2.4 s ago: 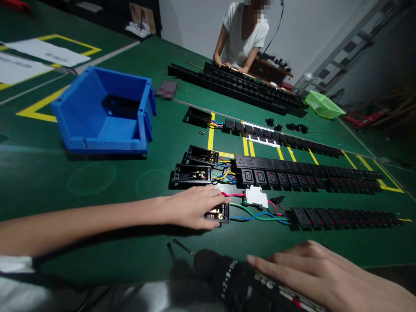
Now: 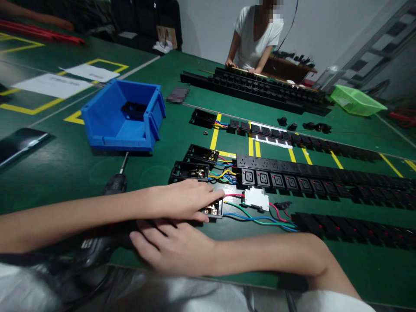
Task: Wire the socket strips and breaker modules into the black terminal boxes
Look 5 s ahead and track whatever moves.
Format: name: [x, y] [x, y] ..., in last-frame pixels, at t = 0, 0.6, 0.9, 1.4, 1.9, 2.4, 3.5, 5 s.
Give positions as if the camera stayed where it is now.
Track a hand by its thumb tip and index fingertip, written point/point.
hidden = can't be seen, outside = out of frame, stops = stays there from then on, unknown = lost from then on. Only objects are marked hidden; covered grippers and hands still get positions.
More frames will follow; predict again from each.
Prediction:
black cordless drill: [107, 238] [113, 229] stops
green wire with yellow terminal: [240, 208] [230, 201] [228, 201] [230, 197] [230, 203] [226, 209] stops
left hand: [206, 219]/[225, 197] [204, 219]/[225, 193] [201, 219]/[216, 194] [200, 220]/[214, 194] [201, 218]/[209, 199] [202, 218]/[208, 199] [198, 219]/[198, 200] [197, 219]/[200, 199]
right hand: [151, 252]/[134, 235] [233, 201]/[232, 199] [229, 202]/[227, 202] [233, 199]/[230, 195] [231, 203]/[232, 206] [227, 209]/[228, 210] [233, 209]/[234, 211] [228, 206]/[228, 209]

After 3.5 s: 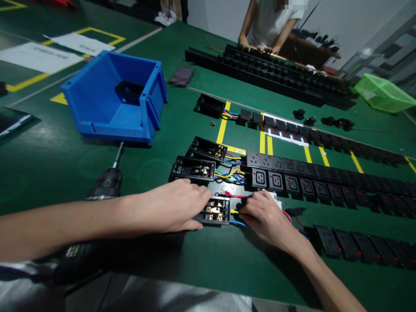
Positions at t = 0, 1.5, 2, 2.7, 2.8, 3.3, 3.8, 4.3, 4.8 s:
left hand: [201, 225]/[203, 204] [200, 225]/[204, 203] [200, 226]/[206, 200] [198, 236]/[204, 200] [202, 235]/[203, 200] [204, 126]/[208, 125] [213, 124]/[217, 126] [187, 140]/[185, 140] [186, 136]/[182, 139]

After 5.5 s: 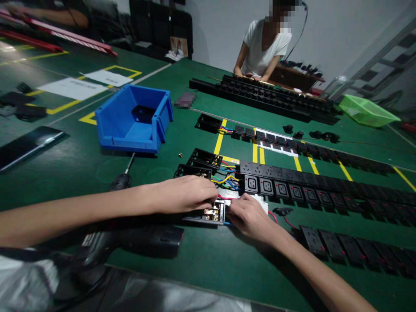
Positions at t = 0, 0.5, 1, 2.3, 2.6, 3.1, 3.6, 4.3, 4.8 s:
left hand: [211, 204]/[210, 204] [215, 212]/[212, 208] [218, 216]/[214, 211] [218, 212]/[215, 210] [216, 209]/[217, 204] [203, 221]/[218, 208] [204, 225]/[214, 213] stops

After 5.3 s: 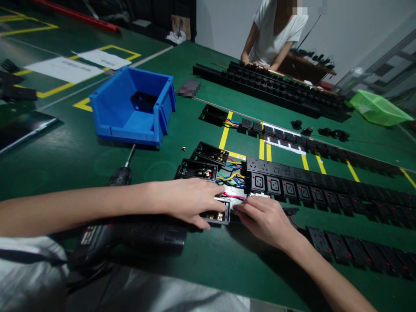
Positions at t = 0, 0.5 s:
green wire with yellow terminal: [234, 209] [246, 223]
left hand: [207, 228]/[218, 213] [204, 220]/[219, 212]
right hand: [239, 213]/[238, 212] [159, 261]/[150, 240]

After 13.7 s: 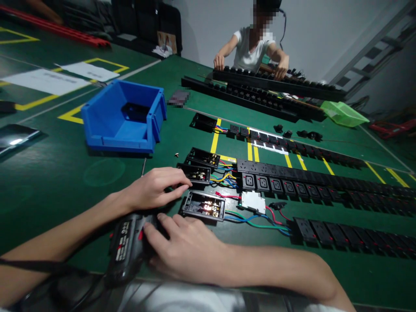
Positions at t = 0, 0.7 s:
left hand: [185, 189]/[190, 187] [198, 213]/[203, 211]
right hand: [153, 252]/[150, 225] [247, 201]/[242, 195]

